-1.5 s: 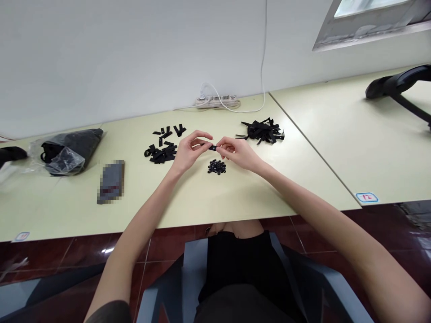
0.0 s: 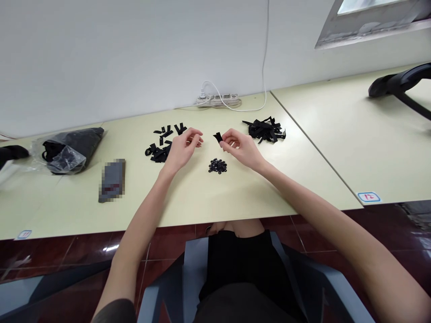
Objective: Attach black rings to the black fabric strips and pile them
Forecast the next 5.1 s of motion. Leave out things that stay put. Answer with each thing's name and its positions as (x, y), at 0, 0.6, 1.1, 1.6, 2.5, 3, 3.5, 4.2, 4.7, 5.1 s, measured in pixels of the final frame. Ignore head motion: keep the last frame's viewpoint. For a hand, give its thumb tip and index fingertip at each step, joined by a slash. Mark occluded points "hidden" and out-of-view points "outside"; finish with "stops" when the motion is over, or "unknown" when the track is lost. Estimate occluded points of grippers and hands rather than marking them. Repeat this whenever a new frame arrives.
black fabric strip: (218, 137) (215, 144) (214, 145) (214, 143) (221, 147) (215, 147) (216, 149) stops
left hand: (202, 135)/(202, 137) (211, 141)/(214, 143) (217, 146)/(213, 149) (217, 144)/(214, 149) (220, 148)/(216, 151) (220, 149)/(214, 152) (219, 148)/(218, 154) (220, 150)/(217, 153) stops
right hand: (219, 143)/(224, 144) (217, 150)/(220, 150) (217, 151)/(218, 149) (218, 147)/(221, 146) (218, 146)/(220, 146) (219, 149)/(222, 153) (216, 151)/(224, 154) (219, 151)/(223, 153) (219, 152)/(222, 155) (220, 152)/(222, 157)

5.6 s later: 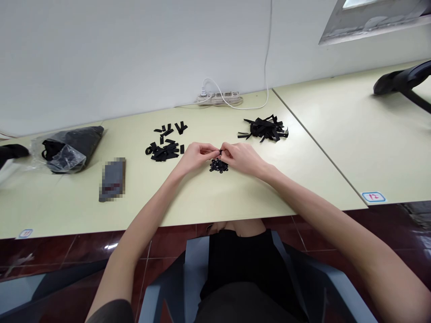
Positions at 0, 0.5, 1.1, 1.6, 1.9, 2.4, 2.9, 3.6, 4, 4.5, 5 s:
black fabric strip: (219, 151) (220, 152) (217, 146) (216, 143) (220, 145) (221, 149) (240, 131) (242, 136) (242, 137) (224, 153) (227, 136)
left hand: (223, 154)/(221, 156) (224, 155)/(222, 157) (219, 147)/(217, 151) (219, 144)/(216, 150) (221, 145)/(218, 151) (216, 150)/(216, 153) (213, 153)/(216, 148) (212, 153)/(217, 150) (212, 153)/(217, 150) (207, 150)/(212, 147) (210, 149)/(214, 144)
right hand: (223, 154)/(224, 158) (223, 154)/(225, 159) (226, 153)/(225, 160) (223, 149)/(221, 147) (224, 145)/(221, 146) (225, 147)/(223, 151) (239, 133)/(236, 131) (243, 133)/(237, 135) (241, 138)/(235, 139) (220, 158)/(217, 159) (223, 138)/(225, 147)

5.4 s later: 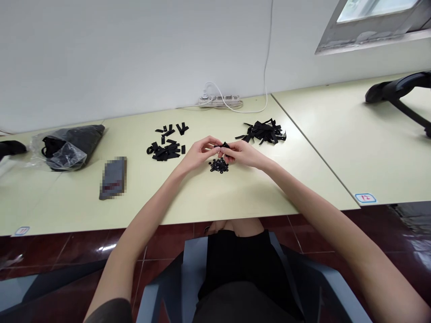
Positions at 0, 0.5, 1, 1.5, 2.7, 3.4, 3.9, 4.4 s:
black fabric strip: (224, 145) (221, 144) (221, 135) (217, 139) (249, 127) hidden hidden hidden
black fabric strip: (183, 149) (183, 149) (183, 149) (183, 149) (182, 148) (213, 139) (216, 140) (219, 144)
left hand: (223, 148)/(222, 147) (216, 140)/(216, 139) (213, 135)/(215, 139) (217, 140)/(214, 142) (185, 150)/(184, 145) (217, 139)/(211, 140) (215, 134)/(210, 139) (212, 130)/(210, 137)
right hand: (217, 150)/(221, 160) (226, 143)/(219, 139) (225, 135)/(228, 137) (224, 134)/(222, 140) (252, 129)/(252, 126) (220, 144)/(222, 142) (220, 149)/(219, 147) (221, 141)/(222, 147)

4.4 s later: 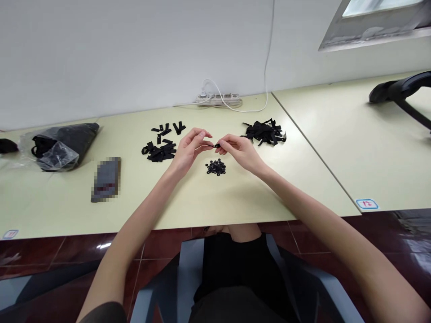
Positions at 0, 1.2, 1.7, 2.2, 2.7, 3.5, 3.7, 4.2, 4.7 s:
black fabric strip: (215, 146) (216, 143) (216, 148) (219, 153) (220, 156) (220, 157) (219, 157) (220, 158) (206, 144)
small black ring: (218, 146) (217, 144) (218, 148) (220, 153) (221, 156) (221, 157) (221, 157) (222, 156) hidden
left hand: (209, 131)/(206, 138) (220, 145)/(215, 150) (223, 148)/(219, 154) (224, 152)/(221, 158) (223, 156)/(221, 161) (224, 158)/(221, 163) (224, 159)/(220, 163) (224, 158)/(222, 163) (209, 144)/(205, 150)
right hand: (218, 142)/(219, 149) (219, 146)/(221, 147) (219, 149)/(220, 155) (221, 155)/(225, 161) (223, 159)/(229, 165) (223, 160)/(228, 168) (223, 161)/(228, 169) (225, 160)/(229, 168) (218, 158)/(228, 169)

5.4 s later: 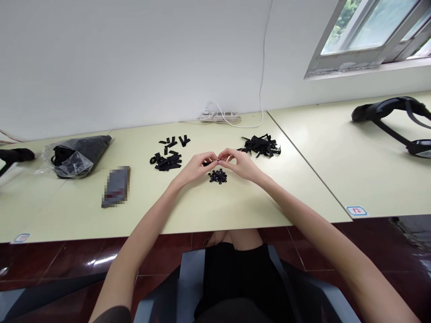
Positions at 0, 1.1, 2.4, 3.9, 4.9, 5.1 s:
black fabric strip: (215, 161) (218, 171) (220, 162) (249, 141) hidden hidden
left hand: (220, 162)/(218, 167) (219, 172)/(217, 177) (220, 162)/(217, 166) (175, 153)/(177, 155) (172, 148)/(174, 150) (171, 151)/(174, 150)
right hand: (218, 162)/(220, 162) (222, 172)/(219, 174) (219, 165)/(220, 162) (254, 142)/(252, 143) (248, 145)/(243, 146) (247, 146)/(242, 148)

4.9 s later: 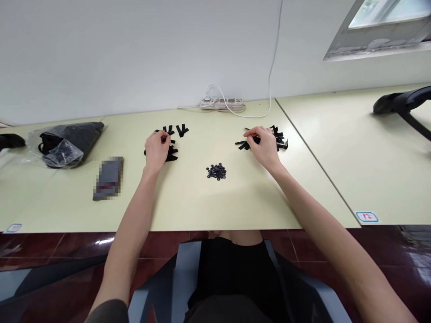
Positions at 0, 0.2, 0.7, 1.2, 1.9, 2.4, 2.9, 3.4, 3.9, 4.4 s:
black fabric strip: (164, 139) (164, 141) (188, 132) (216, 148) (224, 147) (225, 147) (219, 152) (221, 158) (216, 145) (213, 160)
small black ring: hidden hidden (191, 133) (217, 148) (224, 147) (225, 147) (219, 152) (223, 158) hidden hidden
left hand: (166, 139)/(169, 140) (166, 142)/(169, 141) (195, 137)/(191, 130) (223, 154)/(216, 148) (225, 165)/(223, 148) (226, 158)/(221, 158) (224, 155)/(221, 159) (224, 160)/(222, 165) (214, 149)/(210, 153) (218, 156)/(213, 163)
right hand: (250, 137)/(244, 139) (249, 138)/(244, 140) (238, 142)/(234, 144) (219, 149)/(221, 152) (221, 146)/(226, 149) (226, 143)/(230, 138) (220, 154)/(222, 159) (226, 160)/(228, 165) (215, 166)/(220, 170) (216, 161)/(212, 157)

